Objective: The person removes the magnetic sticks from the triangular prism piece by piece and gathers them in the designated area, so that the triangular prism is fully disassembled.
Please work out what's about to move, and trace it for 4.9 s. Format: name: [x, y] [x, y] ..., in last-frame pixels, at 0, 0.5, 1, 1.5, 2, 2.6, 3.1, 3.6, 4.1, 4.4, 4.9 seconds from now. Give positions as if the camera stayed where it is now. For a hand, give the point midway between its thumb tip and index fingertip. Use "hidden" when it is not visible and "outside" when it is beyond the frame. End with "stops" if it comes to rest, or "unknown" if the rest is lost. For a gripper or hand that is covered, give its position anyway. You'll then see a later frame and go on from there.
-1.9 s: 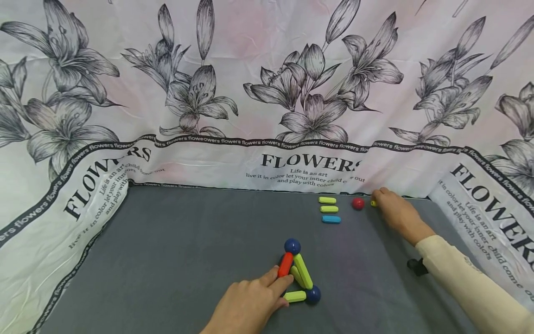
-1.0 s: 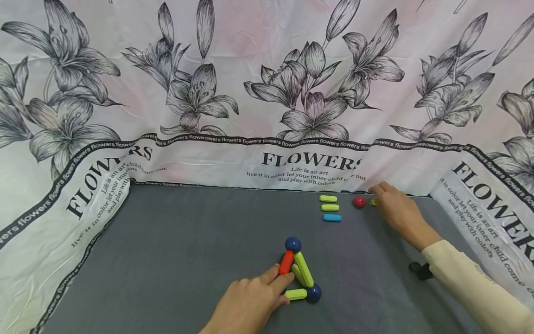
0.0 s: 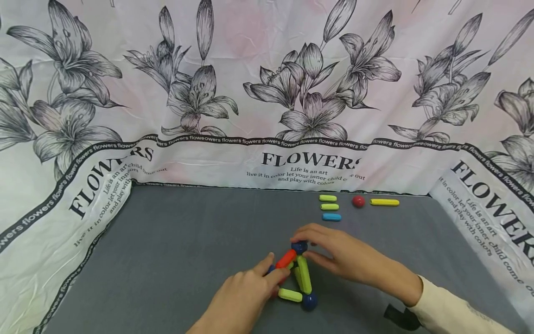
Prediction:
magnetic stick-and-ball prism structure: [294, 276] [287, 287] [285, 290] stops
dark blue magnetic ball: [300, 246] [305, 261] [306, 265] [306, 267] [305, 267] [307, 270] [313, 270] [315, 268] [335, 245] [351, 228] [362, 214]
long lime green magnetic stick: [305, 275] [297, 289] [295, 293] stops
left hand: [289, 282] [274, 273] [274, 269] stops
right hand: [301, 249] [305, 264] [302, 268] [302, 271] [302, 270] [302, 274] [307, 272] [309, 272] [329, 247] [345, 229] [358, 215]

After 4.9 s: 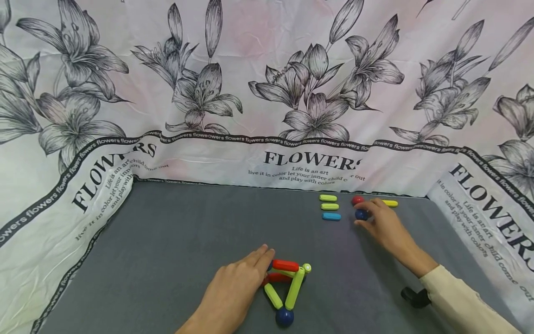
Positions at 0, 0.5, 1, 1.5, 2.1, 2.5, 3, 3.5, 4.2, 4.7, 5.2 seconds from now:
short lime green magnetic stick: [307, 269] [307, 269] [307, 269] [307, 269] [307, 269] [307, 269] [303, 270] [307, 264] [328, 233] [334, 229] [331, 228]
right hand: [358, 215] [362, 214] [361, 215] [357, 219] [304, 274] [303, 274] [300, 276] [303, 266] [328, 234] [337, 232] [335, 230]

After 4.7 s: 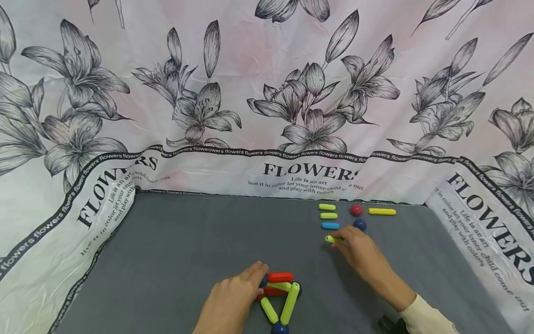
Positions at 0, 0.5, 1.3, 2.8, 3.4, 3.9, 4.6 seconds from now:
short red magnetic stick: [280, 277] [280, 277] [280, 277] [277, 278] [277, 279] [298, 262] [328, 256]
right hand: [335, 241] [334, 239] [333, 237] [274, 281] [273, 280] [291, 264] [327, 257]

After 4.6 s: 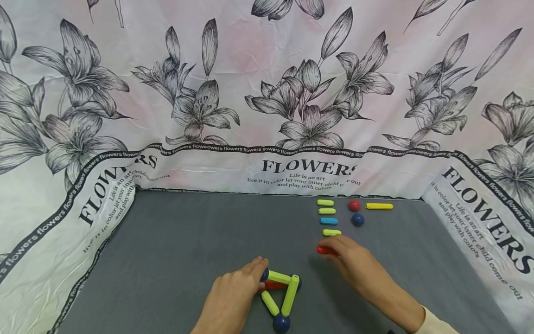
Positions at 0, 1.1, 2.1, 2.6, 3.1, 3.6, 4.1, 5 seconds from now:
long lime green magnetic stick: [290, 295] [290, 295] [290, 295] [290, 295] [286, 299] [292, 292] [301, 295] [308, 300]
right hand: [326, 250] [336, 248] [333, 243] [328, 245] [289, 297] [285, 324] [287, 329] [289, 328]

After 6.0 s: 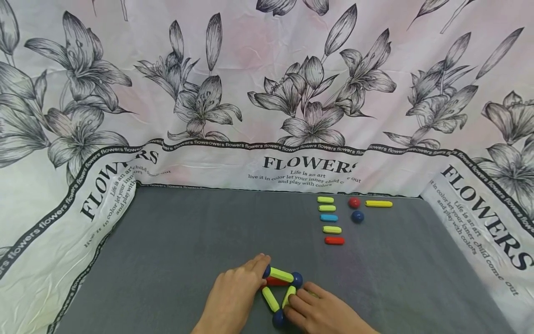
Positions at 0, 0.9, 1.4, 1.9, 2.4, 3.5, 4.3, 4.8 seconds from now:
long lime green magnetic stick: hidden hidden [340, 259] [358, 245] [374, 231] [379, 217] stops
right hand: [292, 322] [321, 278] [346, 260] [363, 245] [377, 231] [380, 216] [378, 216] [360, 217]

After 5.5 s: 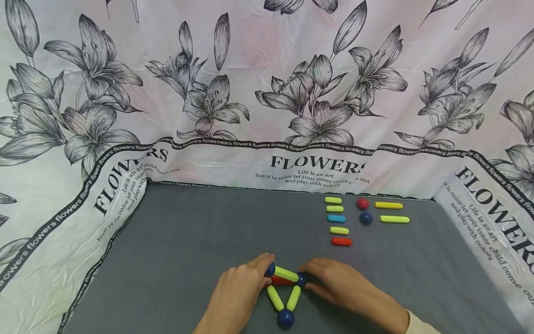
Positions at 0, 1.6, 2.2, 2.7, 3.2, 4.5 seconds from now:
magnetic stick-and-ball prism structure: [285, 290] [275, 297] stops
dark blue magnetic ball: [270, 270] [269, 264] [273, 260] [272, 261] [275, 256] [370, 232]
right hand: [305, 279] [266, 269] [271, 264] [270, 265] [274, 258] [366, 231]

